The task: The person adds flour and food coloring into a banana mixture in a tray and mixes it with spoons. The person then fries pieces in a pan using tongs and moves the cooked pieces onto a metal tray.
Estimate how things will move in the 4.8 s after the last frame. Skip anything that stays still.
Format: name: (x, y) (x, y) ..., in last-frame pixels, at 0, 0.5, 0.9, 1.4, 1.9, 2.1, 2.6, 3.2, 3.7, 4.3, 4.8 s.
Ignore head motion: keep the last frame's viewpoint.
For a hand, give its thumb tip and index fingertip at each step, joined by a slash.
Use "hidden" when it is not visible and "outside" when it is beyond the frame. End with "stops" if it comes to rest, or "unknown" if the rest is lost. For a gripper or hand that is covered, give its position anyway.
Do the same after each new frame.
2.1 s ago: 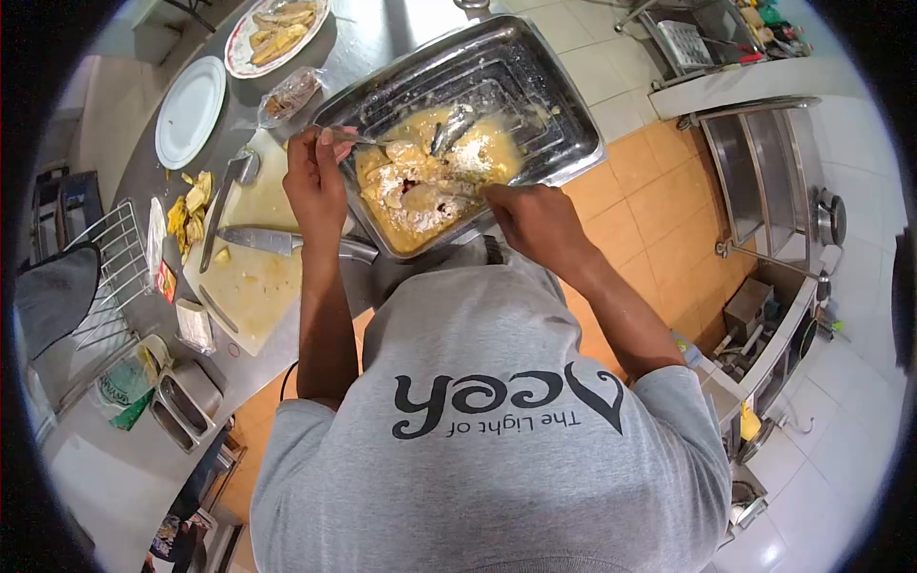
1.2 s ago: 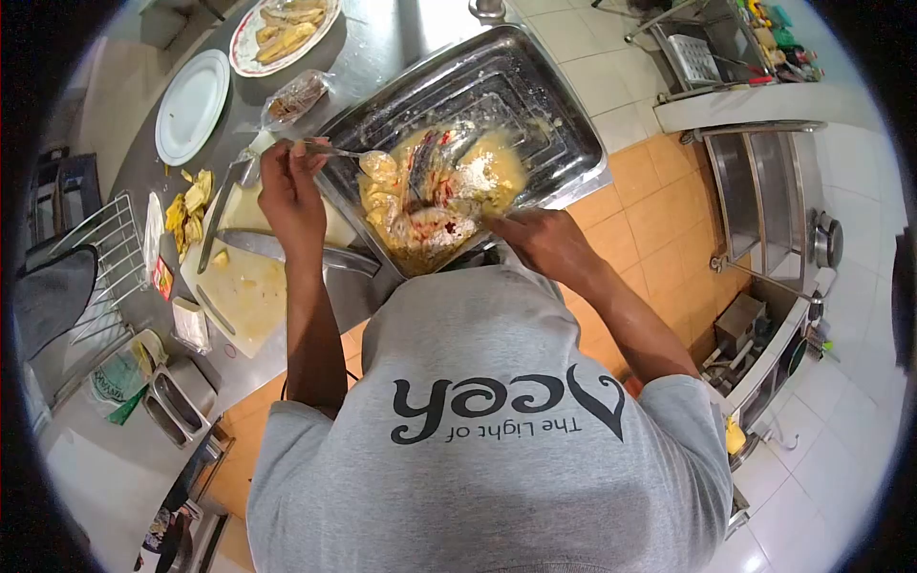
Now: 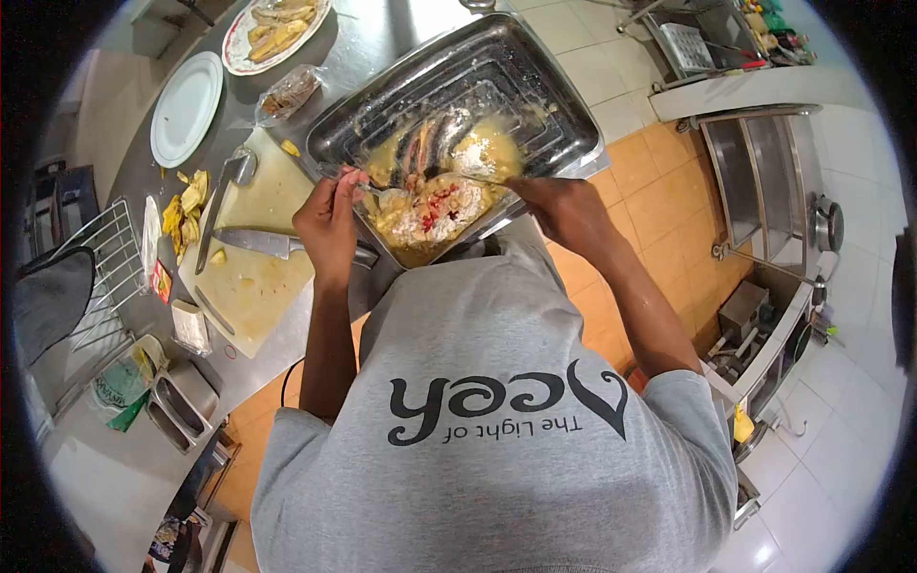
metal spoon: (364, 186) (367, 188) (352, 189) (353, 190) (330, 179) (306, 158) (322, 166) (296, 176) (336, 171) (308, 169) (369, 179)
metal mixing utensil: (483, 179) (496, 200) (478, 205) (476, 238) (493, 152) (495, 146) (464, 184) (391, 153) (461, 178) (423, 187) (468, 126)
left hand: (346, 178)/(355, 171) (341, 180)/(349, 172) (332, 184)/(339, 177) (330, 186)/(336, 177) (305, 176)/(313, 164) (282, 162)/(288, 149) (300, 163)/(309, 151) (265, 178)/(275, 166) (314, 168)/(324, 158) (277, 172)/(288, 161) (357, 175)/(370, 168)
right hand: (538, 201)/(516, 180) (526, 212)/(521, 205) (514, 240)/(499, 211) (511, 252)/(493, 235) (527, 167)/(519, 163) (527, 181)/(515, 159) (513, 204)/(485, 180) (433, 163)/(402, 148) (522, 182)/(483, 172) (468, 197)/(438, 179) (511, 152)/(490, 125)

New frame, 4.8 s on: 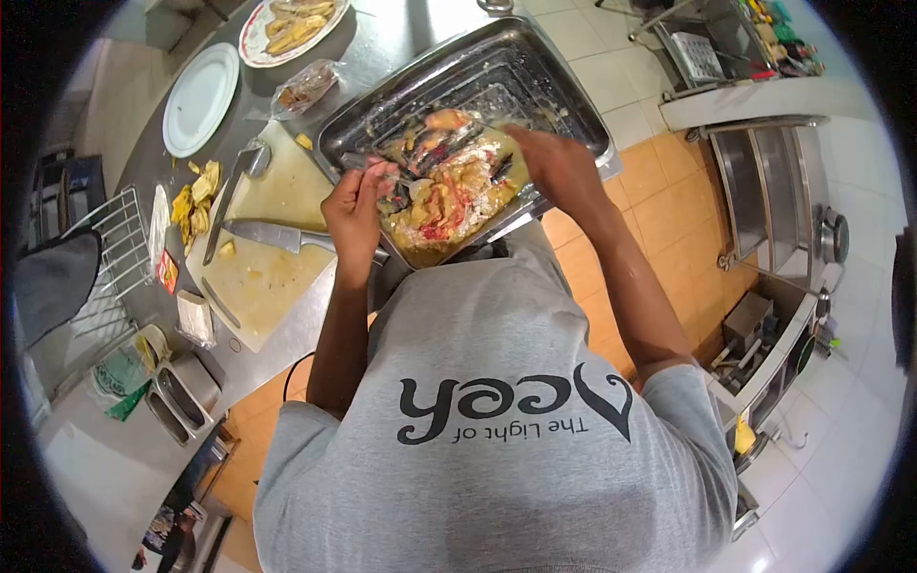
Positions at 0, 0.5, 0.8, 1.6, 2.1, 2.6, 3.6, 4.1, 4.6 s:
metal spoon: (384, 175) (313, 150) (348, 174) (359, 177) (370, 183) (360, 188) (360, 173) (356, 168) (354, 169)
metal mixing utensil: (484, 126) (476, 192) (550, 144) (485, 200) (481, 215) (493, 202) (461, 222) (454, 226) (457, 151)
left hand: (372, 170)/(385, 164) (304, 156)/(309, 146) (338, 174)/(344, 166) (344, 173)/(350, 164) (360, 177)/(366, 168) (349, 182)/(358, 172) (347, 164)/(357, 156) (341, 160)/(351, 153) (337, 160)/(346, 148)
right hand: (525, 153)/(505, 126) (524, 214)/(496, 191) (586, 182)/(576, 155) (524, 225)/(507, 203) (519, 246)/(498, 221) (538, 224)/(525, 205) (501, 233)/(483, 219) (496, 236)/(480, 224) (510, 178)/(491, 155)

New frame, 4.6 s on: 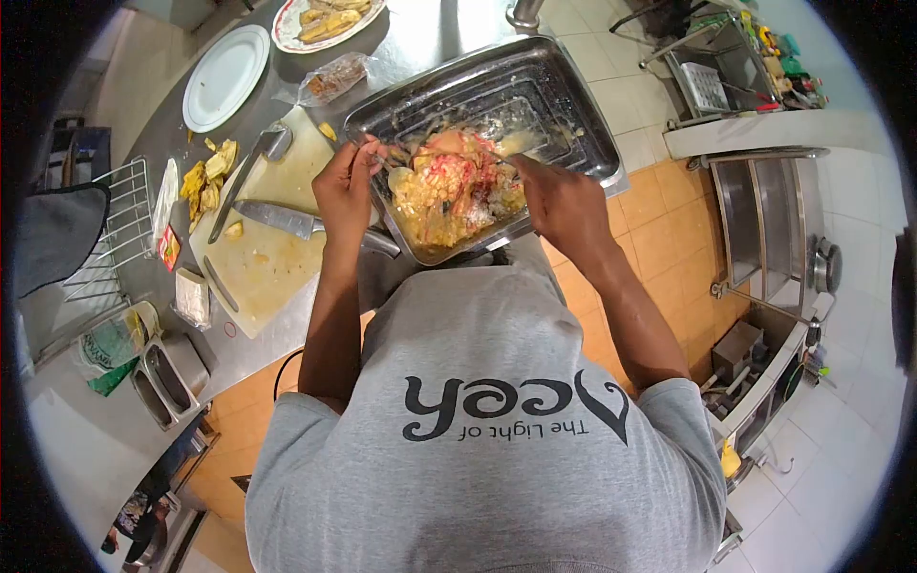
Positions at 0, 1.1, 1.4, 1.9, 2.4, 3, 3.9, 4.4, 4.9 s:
metal spoon: (381, 159) (382, 158) (380, 159) (383, 159) (387, 160) (378, 159) (382, 156) (395, 108) (434, 137)
metal mixing utensil: (486, 152) (487, 181) (484, 181) (479, 173) (475, 185) (497, 184) (511, 173) (508, 186) (543, 130)
left hand: (366, 148)/(375, 139) (367, 148)/(377, 144) (365, 149)/(374, 144) (368, 151)/(374, 144) (372, 150)/(381, 144) (360, 149)/(371, 143) (364, 144)/(374, 140) (374, 101)/(384, 93) (435, 126)/(444, 126)
right hand: (533, 182)/(517, 159) (529, 210)/(500, 183) (525, 205)/(497, 181) (518, 212)/(499, 177) (511, 226)/(492, 192) (539, 222)/(516, 187) (548, 210)/(524, 178) (545, 225)/(522, 192) (567, 169)/(558, 137)

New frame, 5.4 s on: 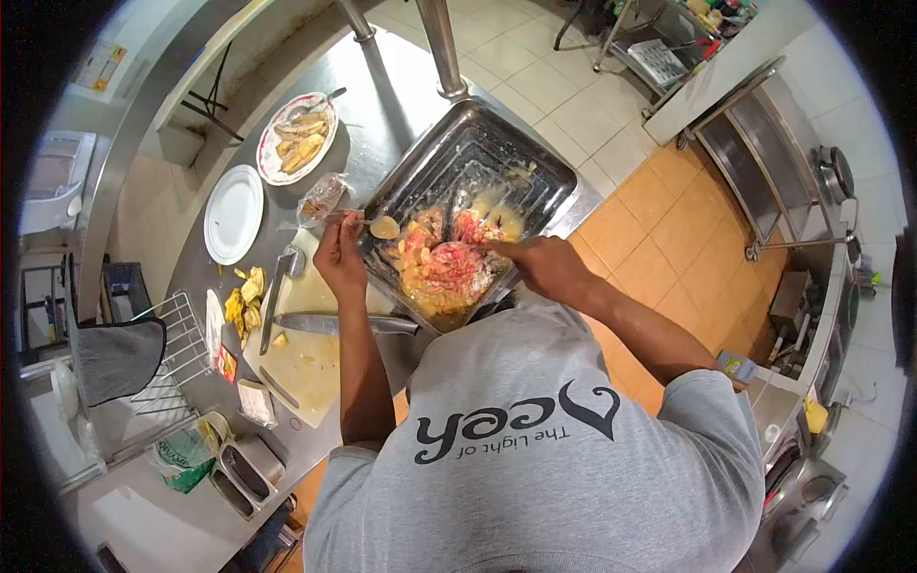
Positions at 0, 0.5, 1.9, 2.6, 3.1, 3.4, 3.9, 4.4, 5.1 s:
metal spoon: (362, 222) (402, 245) (374, 248) (386, 270) (381, 269) (354, 254) (343, 231) (384, 249) (361, 274)
metal mixing utensil: (477, 244) (487, 222) (471, 272) (497, 267) (469, 220) (442, 212) (458, 251) (474, 205) (430, 190)
rectangular metal tray of banana mixture: (463, 211) (461, 212) (463, 223) (448, 218) (439, 213) (437, 214) (438, 213) stops
left hand: (346, 221)/(355, 213) (386, 239)/(395, 235) (360, 246)/(366, 236) (379, 265)/(385, 258) (369, 262)/(375, 255) (341, 257)/(349, 249) (331, 235)/(337, 226) (370, 252)/(375, 246) (350, 278)/(354, 271)
right hand: (522, 263)/(490, 243) (531, 241)/(509, 219) (528, 284)/(493, 267) (540, 261)/(505, 264) (516, 225)/(485, 210) (485, 220)/(460, 208) (504, 251)/(469, 244) (519, 217)/(496, 201) (469, 201)/(445, 187)

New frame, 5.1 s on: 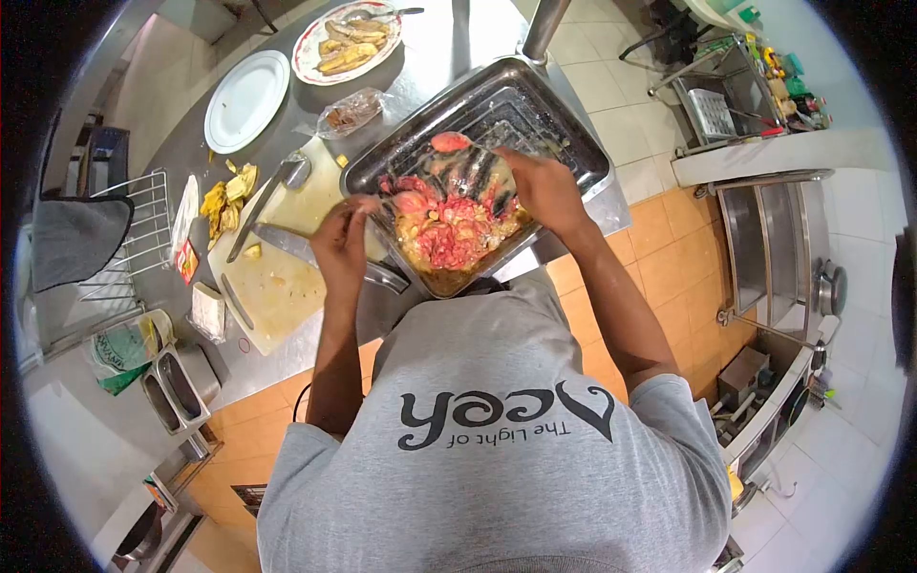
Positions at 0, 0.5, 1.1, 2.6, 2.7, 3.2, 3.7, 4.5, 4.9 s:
metal spoon: (375, 209) (374, 179) (362, 173) (383, 180) (392, 180) (409, 177) (374, 184) (396, 219) (379, 195)
metal mixing utensil: (481, 148) (481, 225) (489, 212) (500, 222) (510, 223) (525, 229) (537, 239) (506, 242) (508, 211)
left hand: (361, 210)/(368, 204) (355, 188)/(358, 179) (344, 178)/(346, 171) (366, 185)/(368, 177) (375, 184)/(378, 177) (387, 176)/(395, 171) (359, 177)/(363, 171) (385, 213)/(386, 208) (358, 191)/(362, 186)
right hand: (518, 175)/(498, 151) (528, 239)/(491, 224) (528, 231)/(501, 212) (541, 240)/(518, 221) (555, 239)/(532, 222) (573, 252)/(552, 229) (575, 264)/(559, 242) (529, 244)/(516, 244) (545, 229)/(527, 213)

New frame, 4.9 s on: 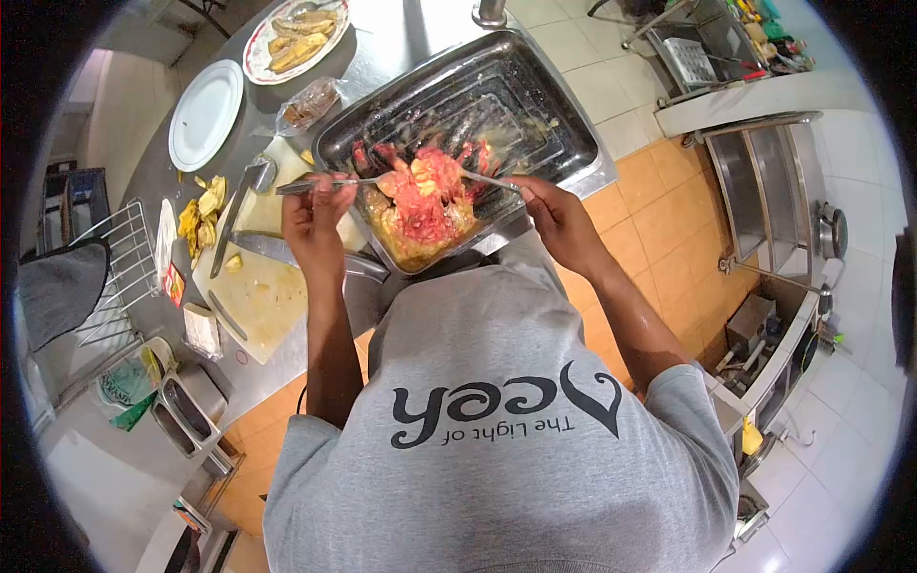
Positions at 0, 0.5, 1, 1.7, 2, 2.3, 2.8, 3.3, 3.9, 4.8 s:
metal spoon: (344, 183) (354, 185) (395, 181) (341, 174) (361, 170) (365, 157) (372, 160) (367, 175) (341, 151) (404, 206)
metal mixing utensil: (484, 179) (471, 197) (484, 173) (509, 190) (474, 189) (485, 250) (480, 205) (516, 177) (481, 204) (505, 189)
rectangular metal tray of banana mixture: (456, 149) (456, 149) (456, 149) (456, 149) (456, 149) (456, 149) (456, 149) (450, 150) (435, 154) (429, 154)
left hand: (321, 184)/(326, 177) (326, 195)/(326, 186) (368, 195)/(377, 189) (319, 192)/(327, 182) (342, 170)/(350, 163) (352, 152)/(360, 149) (363, 151)/(370, 147) (357, 173)/(365, 169) (319, 150)/(325, 145) (390, 205)/(398, 203)
right hand: (526, 194)/(505, 179) (531, 227)/(497, 199) (527, 180)/(515, 173) (551, 221)/(537, 191) (514, 222)/(495, 193) (527, 289)/(504, 265) (508, 244)/(494, 213) (538, 216)/(537, 193) (515, 239)/(496, 213) (533, 238)/(528, 207)

